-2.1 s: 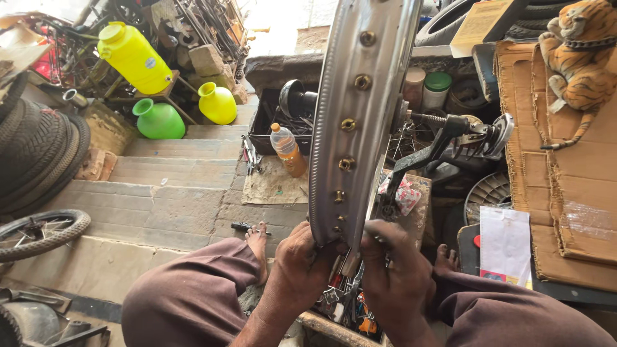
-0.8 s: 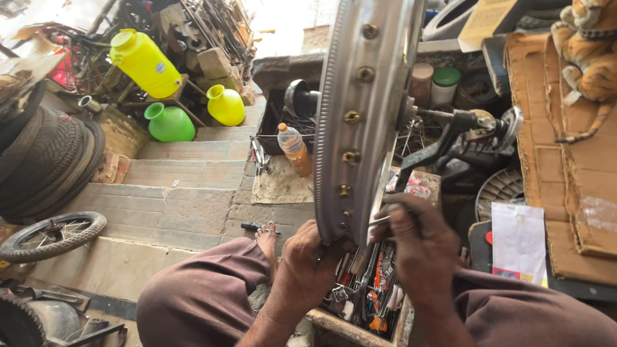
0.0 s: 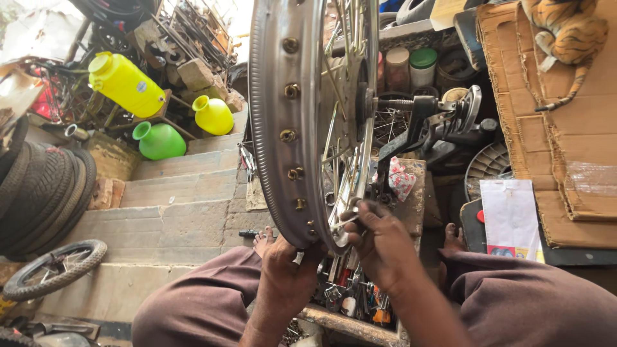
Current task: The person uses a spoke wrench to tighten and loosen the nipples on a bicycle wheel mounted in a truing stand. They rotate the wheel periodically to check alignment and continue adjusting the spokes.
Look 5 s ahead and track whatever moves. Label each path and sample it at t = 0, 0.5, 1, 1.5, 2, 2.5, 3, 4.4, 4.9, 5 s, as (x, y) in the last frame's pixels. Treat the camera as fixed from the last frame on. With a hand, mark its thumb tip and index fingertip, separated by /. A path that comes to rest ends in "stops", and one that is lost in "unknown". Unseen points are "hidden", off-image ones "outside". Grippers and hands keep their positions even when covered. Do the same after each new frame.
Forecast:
chrome spoked wheel: (318, 104) (306, 101) (298, 96) (306, 98) (306, 101) (301, 100) stops
small metal spoke wrench: (347, 220) (346, 218) (343, 216) (345, 218) (347, 220) (348, 222) (338, 230) (359, 212) stops
left hand: (321, 244)/(325, 240) (314, 255)/(317, 227) (305, 250)/(301, 225) (312, 248)/(313, 224) (312, 250)/(317, 227) (310, 251)/(310, 225) (306, 253)/(306, 228) (302, 252)/(301, 225) stops
right hand: (361, 199)/(354, 197) (354, 197)/(346, 200) (356, 202)/(351, 200) (360, 200)/(353, 194) (360, 205)/(354, 201) (356, 203)/(347, 205) (334, 224)/(332, 208) (373, 198)/(367, 193) (368, 193)/(364, 188) (368, 212)/(365, 207)

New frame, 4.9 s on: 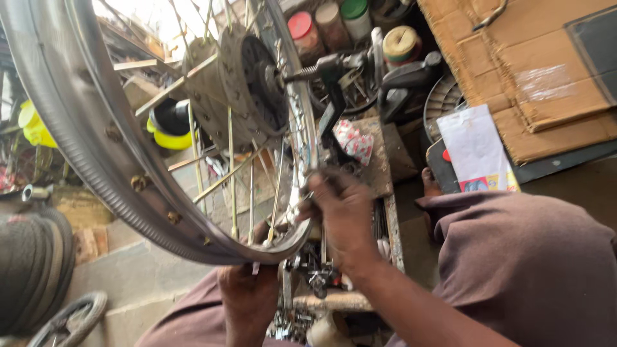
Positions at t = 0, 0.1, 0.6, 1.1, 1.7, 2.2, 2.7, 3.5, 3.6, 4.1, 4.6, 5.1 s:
small metal spoke wrench: (303, 200) (306, 202) (308, 200) (311, 196) (302, 217) (334, 176) (339, 179) (296, 224) (295, 224) (280, 237) (289, 227) (290, 228)
left hand: (269, 249)/(261, 225) (272, 253)/(262, 226) (273, 254)/(261, 228) (272, 250)/(262, 223) (270, 254)/(263, 232) (236, 232)/(255, 206) (272, 235)/(276, 213) (287, 252)/(280, 226) (283, 251)/(275, 229) (276, 253)/(272, 230) (275, 253)/(273, 235) (275, 251)/(273, 225)
right hand: (313, 176)/(308, 172) (317, 196)/(314, 191) (319, 186)/(315, 177) (325, 170)/(318, 163) (309, 196)/(303, 189) (364, 149)/(358, 149) (368, 148)/(362, 144) (312, 212)/(304, 205) (307, 208)/(300, 203) (293, 242)/(291, 232) (303, 214)/(296, 208) (300, 224)/(302, 211)

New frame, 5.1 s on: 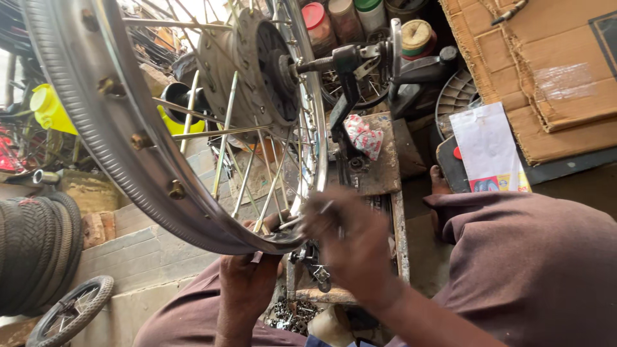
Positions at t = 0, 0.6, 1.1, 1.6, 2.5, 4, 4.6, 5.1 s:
chrome spoked wheel: (222, 81) (226, 83) (224, 82) (230, 84) (235, 85) (233, 85) (224, 84) (220, 80)
small metal spoke wrench: (299, 220) (295, 220) (310, 210) (309, 209) (299, 220) (293, 226) (305, 211) (297, 216)
left hand: (282, 243)/(280, 217) (284, 242)/(280, 220) (283, 242)/(280, 220) (286, 239)/(284, 216) (289, 239)/(289, 219) (286, 239)/(290, 228) (282, 241)/(276, 216) (279, 242)/(277, 215)
right hand: (309, 216)/(311, 203) (304, 221)/(304, 189) (325, 179)/(315, 174) (320, 181)/(309, 180) (311, 207)/(307, 202) (301, 218)/(301, 208) (318, 188)/(311, 183) (311, 194)/(307, 199)

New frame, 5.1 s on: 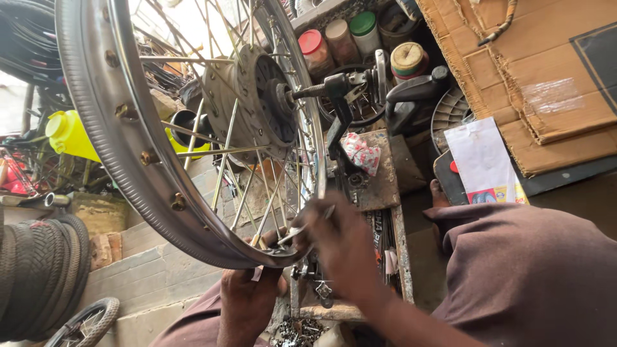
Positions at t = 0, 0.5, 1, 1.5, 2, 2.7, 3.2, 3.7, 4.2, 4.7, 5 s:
small metal spoke wrench: (297, 231) (294, 236) (294, 235) (291, 238) (292, 235) (303, 226) (305, 221) (305, 220) (298, 230) (298, 233) (320, 206)
left hand: (281, 258)/(278, 231) (278, 260)/(278, 234) (279, 259)/(280, 234) (278, 259)/(276, 233) (280, 257)/(280, 234) (281, 256)/(270, 229) (267, 253)/(278, 237) (302, 258)/(292, 231) (304, 254)/(295, 229) (304, 252)/(298, 235) (308, 249)/(291, 228)
right hand: (309, 211)/(306, 215) (303, 223)/(304, 217) (306, 218)/(303, 214) (301, 226)/(301, 218) (306, 218)/(308, 210) (312, 202)/(307, 203) (318, 200)/(312, 199) (306, 219)/(304, 211) (302, 222)/(294, 213) (295, 230)/(288, 220) (330, 192)/(328, 185)

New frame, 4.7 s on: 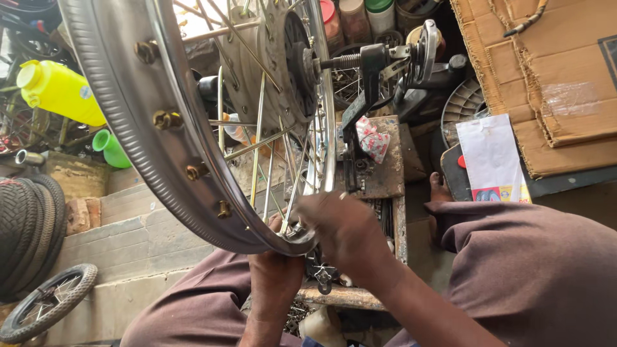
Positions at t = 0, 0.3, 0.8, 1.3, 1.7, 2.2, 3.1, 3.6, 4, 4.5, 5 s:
chrome spoked wheel: (239, 73) (243, 73) (247, 73) (246, 75) (247, 73) (245, 72) (248, 73) (230, 71) stops
small metal spoke wrench: (308, 218) (331, 190) (338, 186) (330, 194) (326, 200) (328, 197) (320, 208) (337, 191) (318, 213) (312, 205) (308, 209)
left hand: (305, 236)/(300, 219) (312, 234)/(296, 210) (309, 231)/(296, 215) (312, 234)/(299, 213) (309, 229)/(297, 211) (310, 230)/(298, 211) (300, 232)/(294, 217) (290, 238)/(288, 224) (285, 242)/(281, 229) (281, 236)/(272, 223) (284, 237)/(283, 224)
right hand: (307, 214)/(299, 203) (345, 177)/(342, 169) (359, 162)/(349, 160) (349, 169)/(340, 170) (338, 173)/(331, 175) (340, 174)/(334, 173) (332, 193)/(328, 189) (357, 169)/(348, 164) (330, 198)/(324, 193) (331, 178)/(319, 176) (323, 176)/(311, 177)

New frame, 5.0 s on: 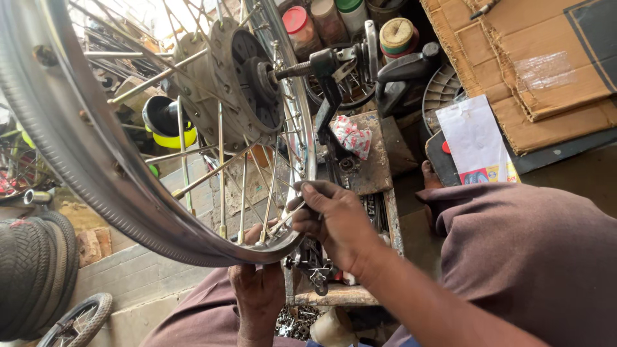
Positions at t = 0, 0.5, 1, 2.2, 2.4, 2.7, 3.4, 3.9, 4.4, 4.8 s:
small metal spoke wrench: (289, 215) (288, 214) (296, 219) (289, 227) (272, 242) (300, 208) (270, 233) (288, 221) (288, 222) (274, 237)
left hand: (272, 245)/(271, 231) (272, 246)/(262, 231) (276, 246)/(271, 230) (268, 252)/(262, 238) (269, 250)/(263, 234) (267, 251)/(260, 233) (269, 251)/(266, 237) (269, 252)/(259, 234) stops
right hand: (300, 181)/(290, 183) (300, 184)/(293, 187) (312, 195)/(305, 189) (304, 219)/(302, 204) (285, 248)/(277, 244) (316, 189)/(310, 184) (274, 254)/(270, 237) (303, 196)/(295, 194) (301, 195)/(295, 197) (285, 238)/(277, 228)

